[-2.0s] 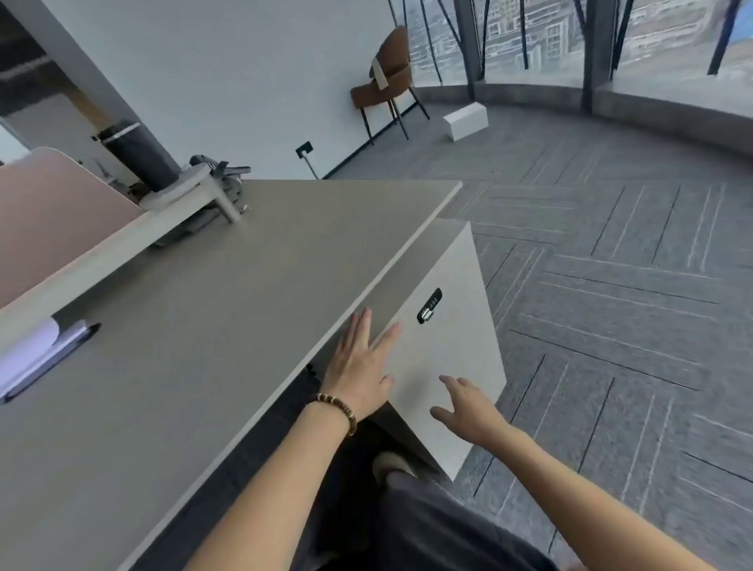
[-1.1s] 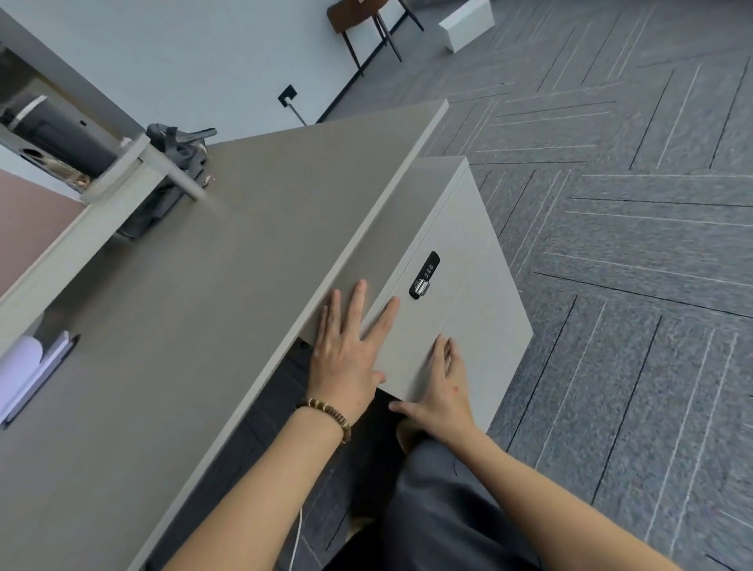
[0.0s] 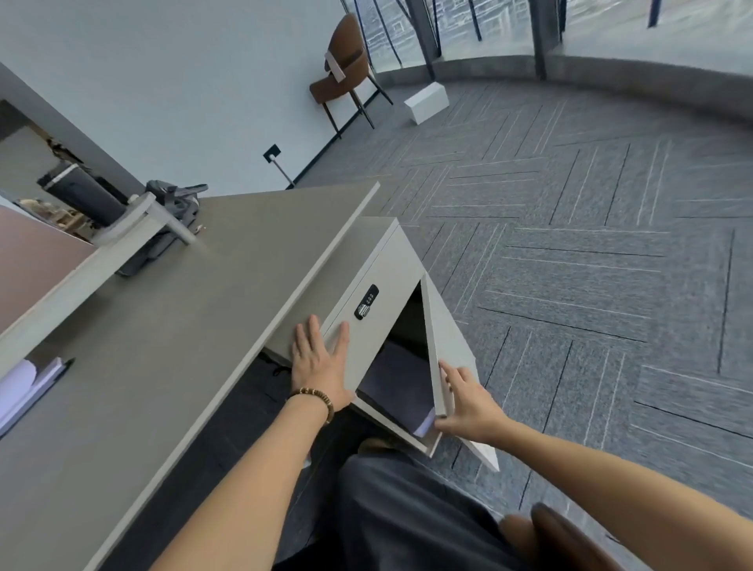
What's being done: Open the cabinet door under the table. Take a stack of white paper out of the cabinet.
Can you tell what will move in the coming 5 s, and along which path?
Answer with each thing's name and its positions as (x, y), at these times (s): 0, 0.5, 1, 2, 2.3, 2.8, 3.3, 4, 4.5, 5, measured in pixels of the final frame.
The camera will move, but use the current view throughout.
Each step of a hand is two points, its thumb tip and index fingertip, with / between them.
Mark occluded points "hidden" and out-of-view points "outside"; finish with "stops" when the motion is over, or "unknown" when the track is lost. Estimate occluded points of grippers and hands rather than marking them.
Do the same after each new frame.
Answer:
light gray cabinet door: (453, 359) (496, 355) (508, 327) (550, 315) stops
stack of white paper: (398, 386) (398, 386) (398, 386) (398, 386) (398, 386) (398, 386) (398, 386) (418, 380) (434, 389) (439, 392)
left hand: (353, 390)/(342, 318) (361, 395)/(348, 317) (366, 385)/(338, 319) (404, 365)/(390, 338) (412, 381)/(397, 367) (425, 397)/(395, 381) (433, 410)/(396, 401) (447, 415)/(410, 410) (459, 438)/(429, 434) (447, 432)/(445, 444)
right hand: (435, 422)/(441, 360) (525, 383)/(518, 343) (524, 323)/(553, 284) (443, 347)/(452, 308) (440, 355)/(448, 334) (434, 377)/(444, 367) (439, 383)/(448, 367) (454, 383)/(458, 380) (485, 407)/(487, 397) (462, 397)/(475, 394)

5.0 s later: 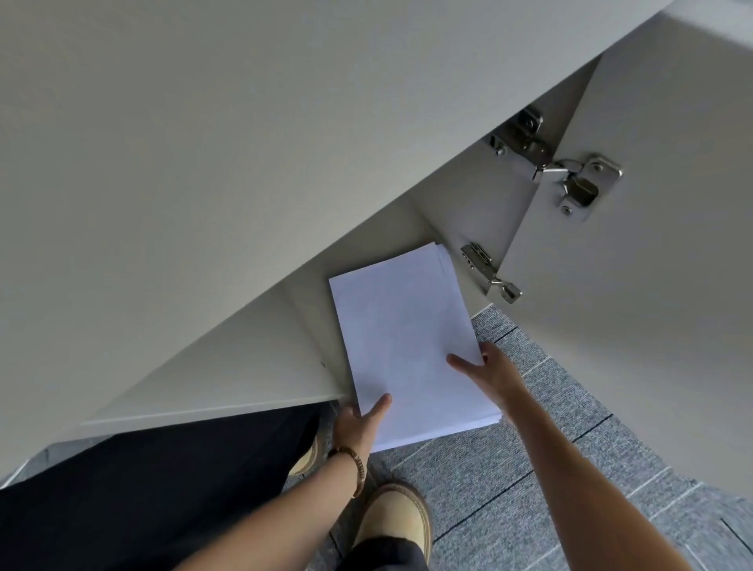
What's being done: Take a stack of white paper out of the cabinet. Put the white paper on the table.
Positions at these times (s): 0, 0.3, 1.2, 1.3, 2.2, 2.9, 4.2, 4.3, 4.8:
stack of white paper: (411, 346) (412, 351) outside outside hidden hidden hidden hidden hidden
left hand: (388, 397)/(375, 406) (391, 399)/(386, 391) outside/(321, 527) outside/(294, 564) unknown
right hand: (444, 359)/(465, 357) (444, 368)/(454, 359) outside/(533, 488) outside/(563, 548) unknown

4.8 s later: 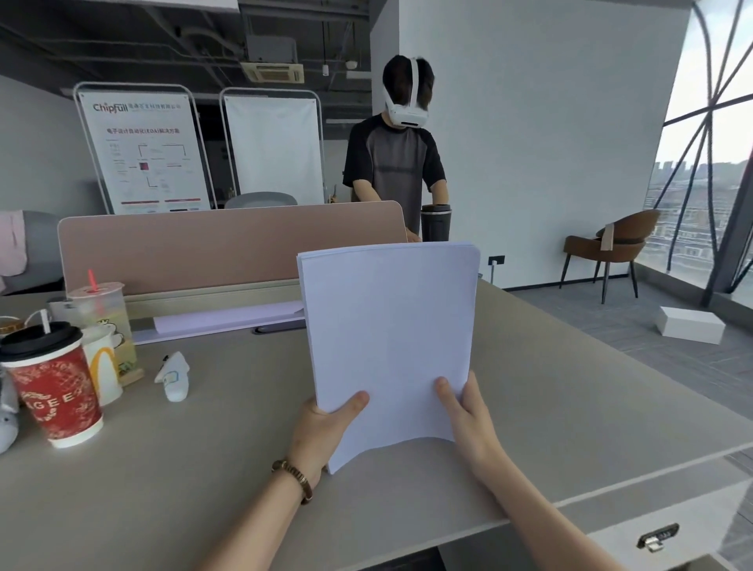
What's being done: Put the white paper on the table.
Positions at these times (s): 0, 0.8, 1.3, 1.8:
stack of white paper: (391, 350) (479, 349) (499, 347) (500, 334)
left hand: (367, 394)/(365, 388) (462, 358)/(455, 358) (488, 350)/(464, 350) (482, 333)/(454, 335)
right hand: (439, 378)/(436, 368) (520, 350)/(528, 361) (528, 339)/(534, 349) (525, 325)/(545, 328)

